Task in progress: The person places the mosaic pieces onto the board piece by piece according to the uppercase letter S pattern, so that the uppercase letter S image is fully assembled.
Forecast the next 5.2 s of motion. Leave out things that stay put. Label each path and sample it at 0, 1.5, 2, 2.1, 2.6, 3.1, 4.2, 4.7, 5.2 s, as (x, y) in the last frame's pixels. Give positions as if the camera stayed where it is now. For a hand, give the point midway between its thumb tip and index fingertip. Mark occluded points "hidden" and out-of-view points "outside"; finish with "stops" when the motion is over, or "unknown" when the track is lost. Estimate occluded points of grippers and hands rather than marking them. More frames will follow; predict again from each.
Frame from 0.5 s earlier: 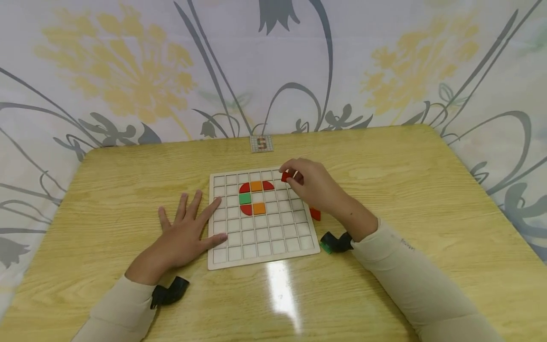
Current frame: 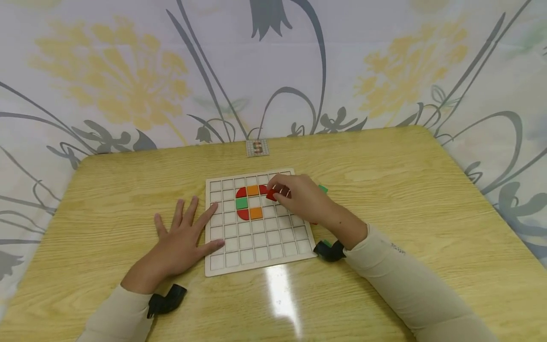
red quarter-circle tile: (272, 195) (269, 211) stops
right hand: (272, 194) (267, 210) (267, 210) (267, 210) (269, 211) (270, 208) (307, 189) (315, 202) (316, 206)

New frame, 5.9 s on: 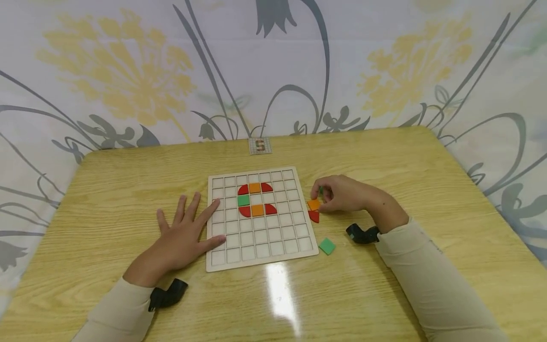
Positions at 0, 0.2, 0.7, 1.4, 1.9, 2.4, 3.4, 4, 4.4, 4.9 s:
orange square tile: (314, 204) (314, 204) (312, 203) (309, 196) (292, 203) (281, 216) (275, 223) stops
right hand: (319, 206) (318, 205) (316, 204) (311, 198) (296, 205) (283, 220) (278, 224) stops

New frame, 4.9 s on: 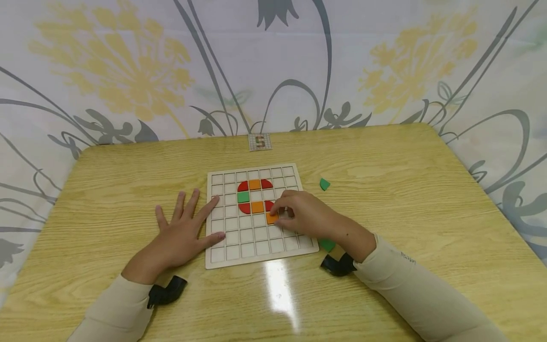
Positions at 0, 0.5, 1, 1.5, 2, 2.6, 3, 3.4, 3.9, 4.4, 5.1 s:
green quarter-circle tile: (324, 183) (324, 183) (324, 183) (324, 183) (324, 185) (323, 183) (324, 182) (325, 182) (326, 178) (317, 182) (294, 205)
right hand: (276, 220) (282, 209) (306, 185) (321, 179) (324, 183) (324, 185) (324, 184) (325, 184) (321, 179) (308, 185) (290, 208)

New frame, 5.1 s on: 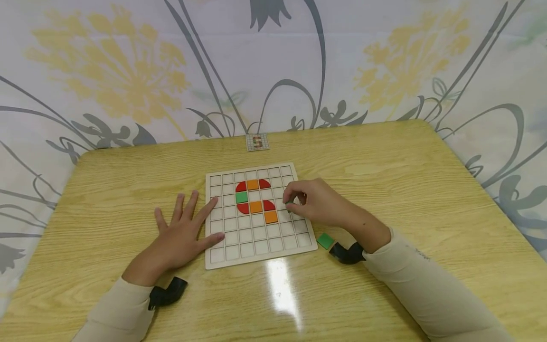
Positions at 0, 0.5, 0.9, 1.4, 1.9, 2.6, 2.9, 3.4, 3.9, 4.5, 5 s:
green quarter-circle tile: (291, 204) (278, 222) (274, 228) stops
right hand: (288, 207) (280, 219) (278, 225) (277, 226) (276, 228) (275, 229) (275, 230) (276, 231) (277, 225) (312, 199) (325, 229)

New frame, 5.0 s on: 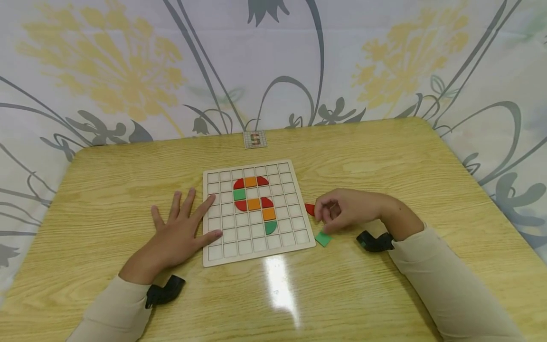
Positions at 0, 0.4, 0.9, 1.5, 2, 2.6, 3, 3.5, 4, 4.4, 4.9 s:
green square tile: (323, 238) (322, 238) (320, 234) (318, 227) (319, 228) (316, 220) (301, 206) (275, 206) (260, 213) (257, 224) (257, 227)
right hand: (323, 226) (325, 236) (322, 234) (319, 229) (322, 230) (319, 222) (304, 208) (279, 208) (262, 215) (259, 226) (259, 230)

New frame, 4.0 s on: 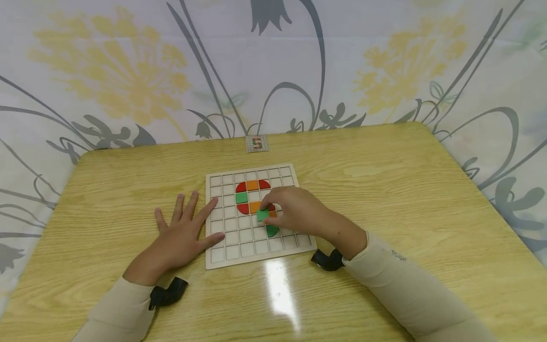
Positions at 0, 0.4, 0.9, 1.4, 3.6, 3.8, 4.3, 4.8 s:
green square tile: (262, 216) (259, 227) (259, 230) stops
right hand: (264, 218) (261, 229) (261, 233) (261, 236) (303, 208) (307, 209) (311, 212) (314, 213)

